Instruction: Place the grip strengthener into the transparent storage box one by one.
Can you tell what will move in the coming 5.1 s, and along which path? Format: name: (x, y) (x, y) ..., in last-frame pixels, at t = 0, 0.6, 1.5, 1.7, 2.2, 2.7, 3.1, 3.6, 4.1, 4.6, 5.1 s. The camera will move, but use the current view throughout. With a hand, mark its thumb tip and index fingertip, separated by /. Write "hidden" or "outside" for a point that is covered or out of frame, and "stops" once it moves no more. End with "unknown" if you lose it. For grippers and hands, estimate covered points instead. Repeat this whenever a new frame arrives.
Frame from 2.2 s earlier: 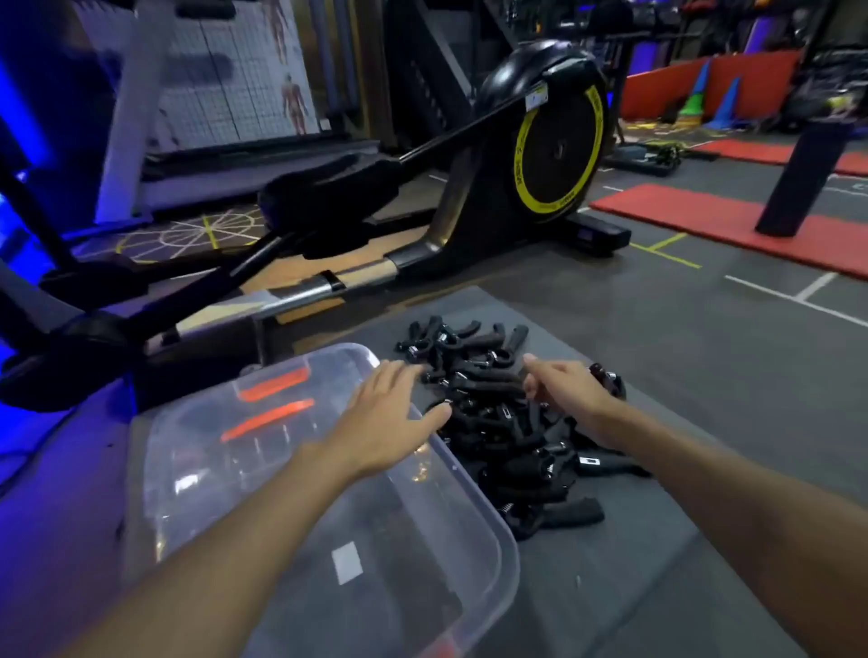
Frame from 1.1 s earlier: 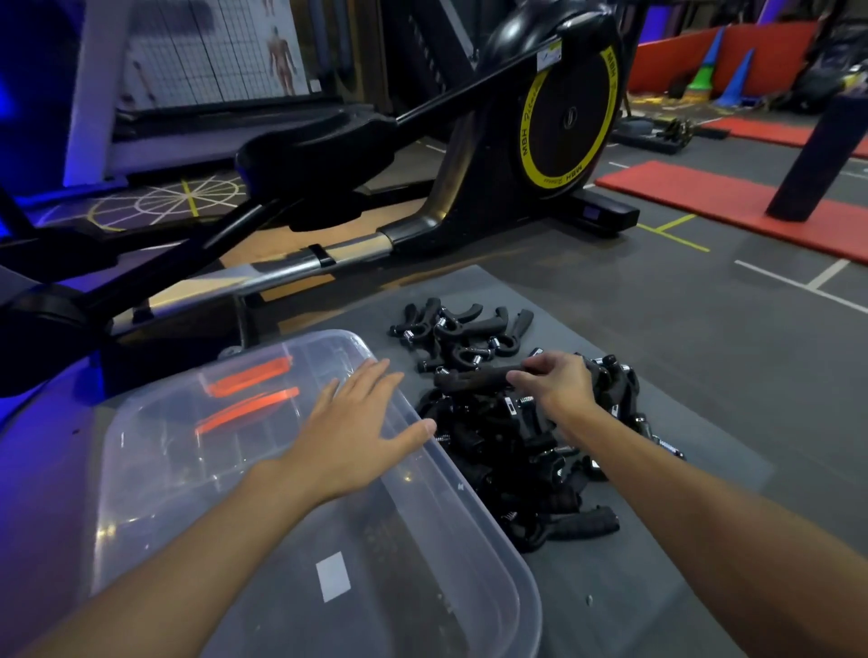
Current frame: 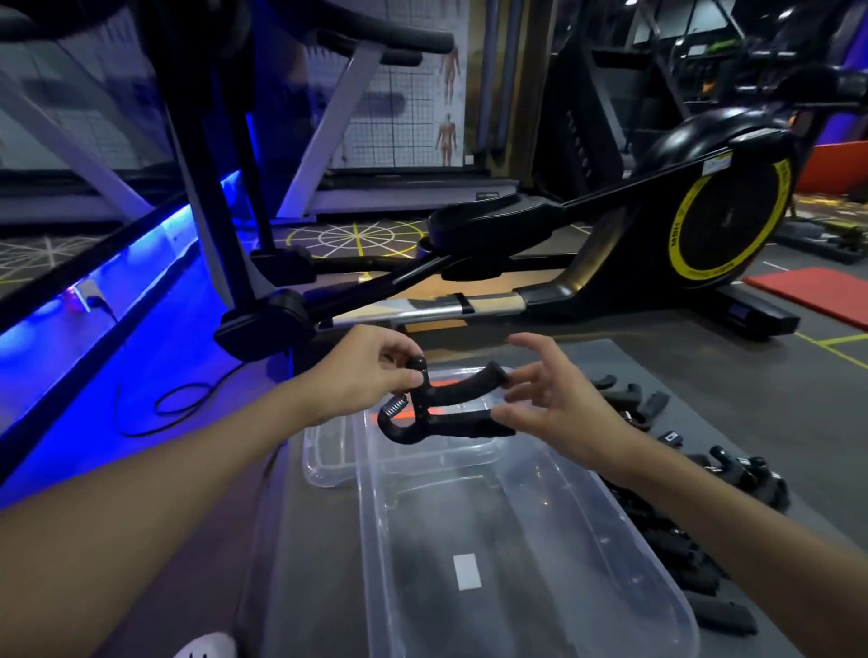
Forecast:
black grip strengthener: (441, 406) (435, 419) (424, 465) stops
black grip strengthener: hidden hidden hidden hidden (618, 454) (618, 454) (616, 454) (608, 453) (608, 453) (610, 448) (604, 378)
left hand: (418, 379)/(423, 366) (398, 412)/(393, 374) (384, 448)/(364, 400) (385, 447)/(364, 399) (401, 422)/(384, 397) (592, 440)/(568, 404) (601, 458)/(557, 396) (599, 458)/(561, 396) (606, 456)/(565, 398) (604, 457)/(565, 398) (558, 370)/(549, 345)
right hand: (493, 412)/(504, 344) (472, 401)/(477, 395) (440, 459)/(458, 446) (434, 460)/(461, 443) (454, 415)/(473, 409) (635, 428)/(642, 432) (627, 467)/(651, 451) (618, 468)/(646, 450) (620, 467)/(646, 448) (615, 472)/(640, 446) (618, 416)/(637, 365)

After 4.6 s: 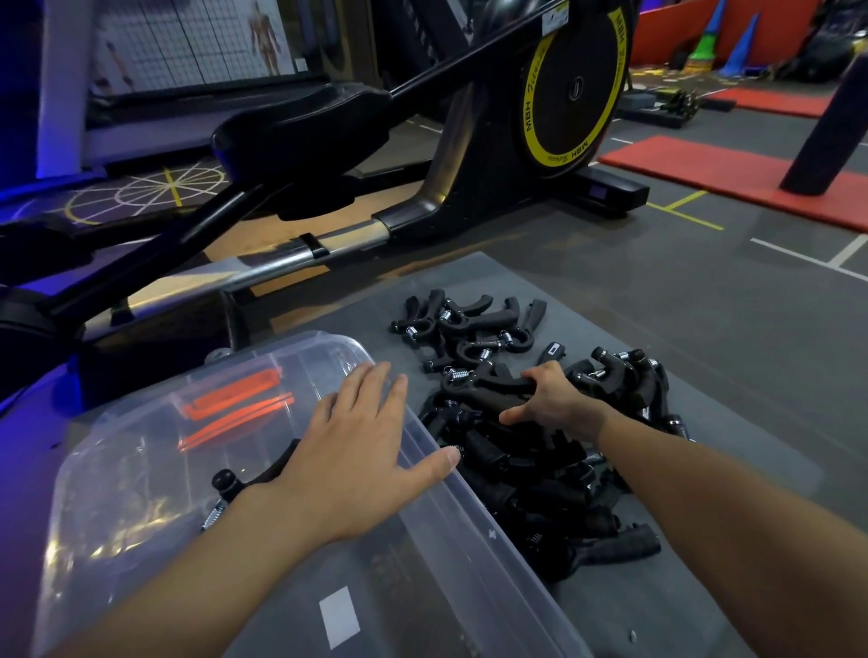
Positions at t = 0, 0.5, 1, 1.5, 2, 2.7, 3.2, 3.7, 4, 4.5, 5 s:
black grip strengthener: (488, 391) (444, 327) (237, 464) (172, 507) (258, 507) (249, 511) (250, 513) (257, 513) stops
black grip strengthener: hidden hidden hidden hidden hidden hidden hidden hidden hidden (561, 479) (642, 497)
left hand: (455, 451)/(406, 364) (367, 338)/(356, 298) (210, 425)/(213, 368) (114, 511)/(113, 472) (115, 532)/(69, 464) (114, 532)/(67, 464) (121, 534)/(71, 465) (329, 459)/(322, 401) (496, 474)/(453, 400) (497, 482)/(461, 414) (477, 445)/(459, 406)
right hand: (498, 417)/(522, 374) (475, 370)/(489, 292) (338, 504)/(301, 371) (256, 450)/(244, 434) (294, 479)/(286, 469) (255, 523)/(268, 454) (254, 514)/(278, 453) (390, 370)/(401, 377) (554, 441)/(567, 441) (543, 507)/(556, 438) (630, 412)/(612, 391)

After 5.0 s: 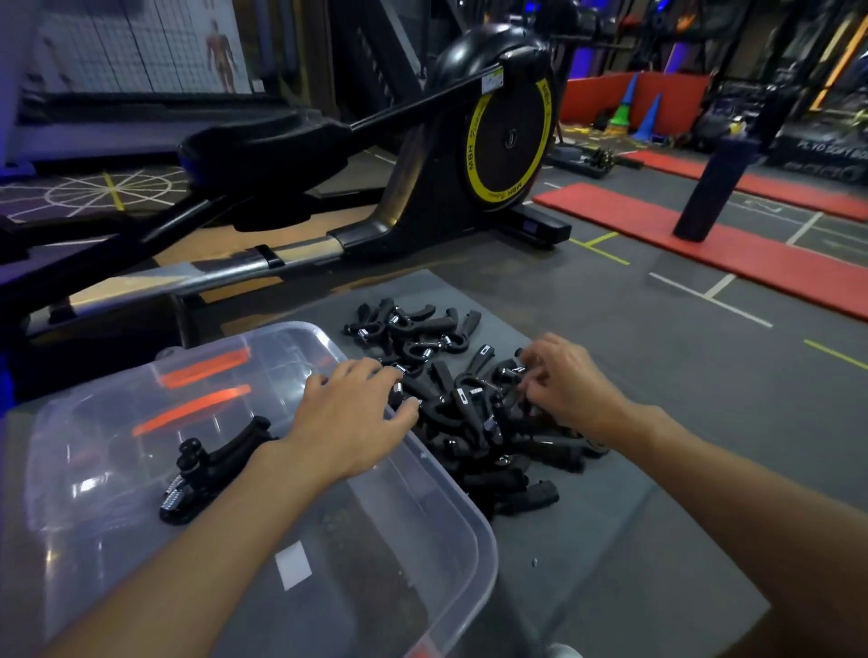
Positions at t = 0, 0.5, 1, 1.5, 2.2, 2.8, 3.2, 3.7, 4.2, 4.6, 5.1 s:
black grip strengthener: (540, 441) (563, 512) (562, 505) (544, 460) (308, 319) (209, 448) (232, 489) (220, 492) (213, 493) (232, 492) (232, 492)
left hand: (416, 393)/(404, 371) (436, 423)/(423, 395) (461, 422)/(449, 403) (456, 410)/(459, 383) (256, 332)/(257, 310) (89, 456)/(91, 414) (105, 468)/(81, 416) (103, 468)/(71, 414) (101, 472)/(71, 416) (102, 470)/(90, 413) (333, 365)/(323, 330)
right hand: (532, 378)/(520, 364) (509, 474)/(516, 421) (532, 499)/(541, 464) (513, 442)/(533, 444) (375, 298)/(359, 296) (268, 412)/(248, 400) (286, 459)/(268, 451) (253, 471)/(264, 439) (250, 469)/(269, 437) (243, 466)/(266, 422) (392, 331)/(391, 331)

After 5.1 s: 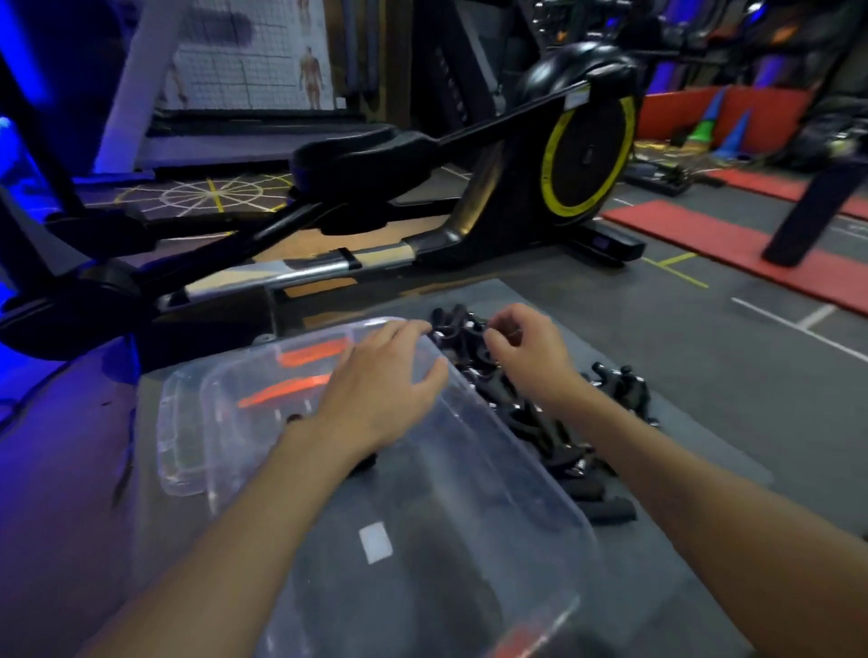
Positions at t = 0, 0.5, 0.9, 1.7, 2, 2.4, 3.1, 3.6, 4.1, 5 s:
black grip strengthener: hidden (551, 463) (526, 434) (500, 310) (393, 360) (311, 418) (325, 480) (315, 481) (310, 481) (317, 480)
left hand: (446, 357)/(431, 325) (538, 422)/(510, 373) (521, 418)/(498, 371) (466, 312)/(458, 269) (371, 335)/(366, 276) (288, 411)/(283, 390) (234, 432)/(223, 385) (230, 435)/(232, 392) (225, 440)/(230, 389) (481, 373)/(468, 331)
right hand: (488, 332)/(488, 333) (559, 450)/(568, 441) (525, 432)/(529, 423) (539, 332)/(538, 309) (445, 356)/(432, 327) (362, 385)/(346, 363) (372, 448)/(356, 441) (347, 471)/(354, 440) (334, 474)/(358, 434) (536, 361)/(534, 363)

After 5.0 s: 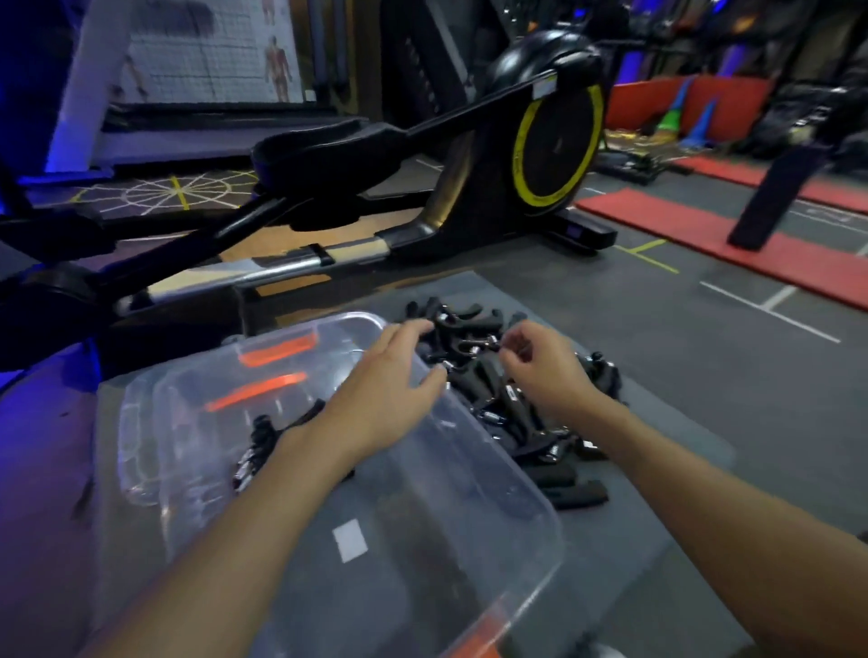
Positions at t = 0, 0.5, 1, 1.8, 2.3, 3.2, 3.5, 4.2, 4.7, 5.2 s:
black grip strengthener: hidden (531, 464) (532, 462) (459, 341) (305, 392) (284, 498) (287, 497) (285, 498) (297, 492) (297, 492)
left hand: (445, 364)/(433, 323) (494, 414)/(469, 371) (493, 412)/(470, 375) (428, 312)/(419, 264) (283, 392)/(271, 372) (197, 436)/(238, 426) (200, 436)/(238, 433) (232, 422)/(251, 413) (426, 362)/(429, 350) (493, 393)/(479, 385)
right hand: (503, 351)/(501, 353) (521, 483)/(527, 432) (531, 485)/(544, 412) (487, 382)/(493, 273) (335, 341)/(342, 323) (320, 452)/(337, 444) (316, 477)/(337, 449) (321, 470)/(341, 433) (495, 344)/(489, 346) (553, 443)/(557, 421)

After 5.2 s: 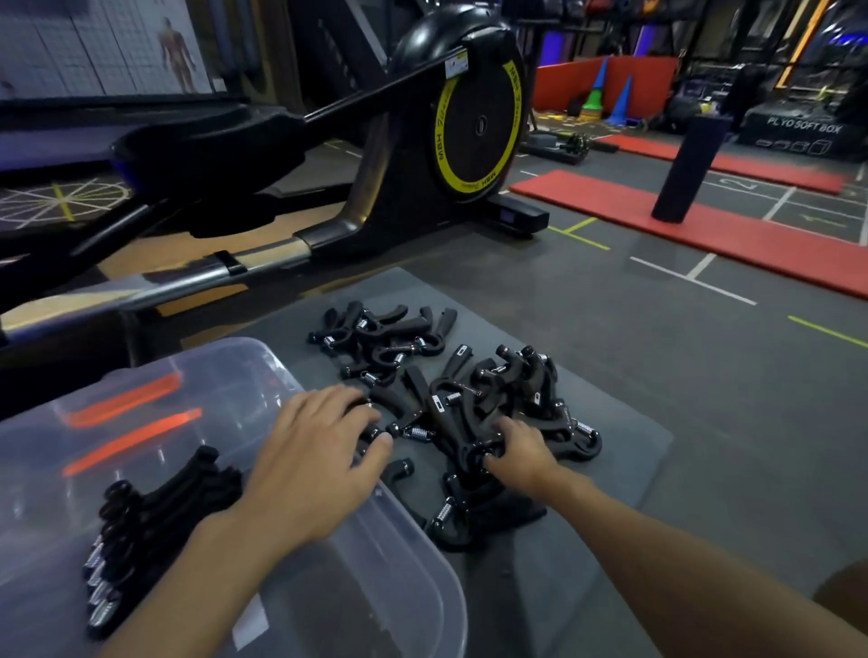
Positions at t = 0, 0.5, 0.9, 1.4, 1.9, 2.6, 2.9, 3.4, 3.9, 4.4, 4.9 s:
black grip strengthener: (488, 457) (484, 461) (483, 463) (476, 455) (418, 380) (144, 438) (44, 455) (107, 581) (147, 611) (135, 620) (145, 623)
left hand: (388, 431)/(383, 414) (384, 435)/(382, 433) (385, 438)/(383, 433) (383, 436)/(385, 433) (373, 410)/(373, 377) (145, 430)/(151, 406) (26, 459)/(31, 427) (6, 546)/(30, 517) outside/(43, 525) outside/(48, 522) (58, 482)/(111, 459)
right hand: (485, 459)/(489, 431) (493, 459)/(491, 425) (482, 465)/(489, 431) (478, 452)/(470, 434) (425, 365)/(440, 367) (171, 379)/(208, 349) (197, 394)/(177, 364) (231, 500)/(211, 487) (220, 572)/(209, 547) (208, 566)/(233, 540) (211, 503)/(230, 498)

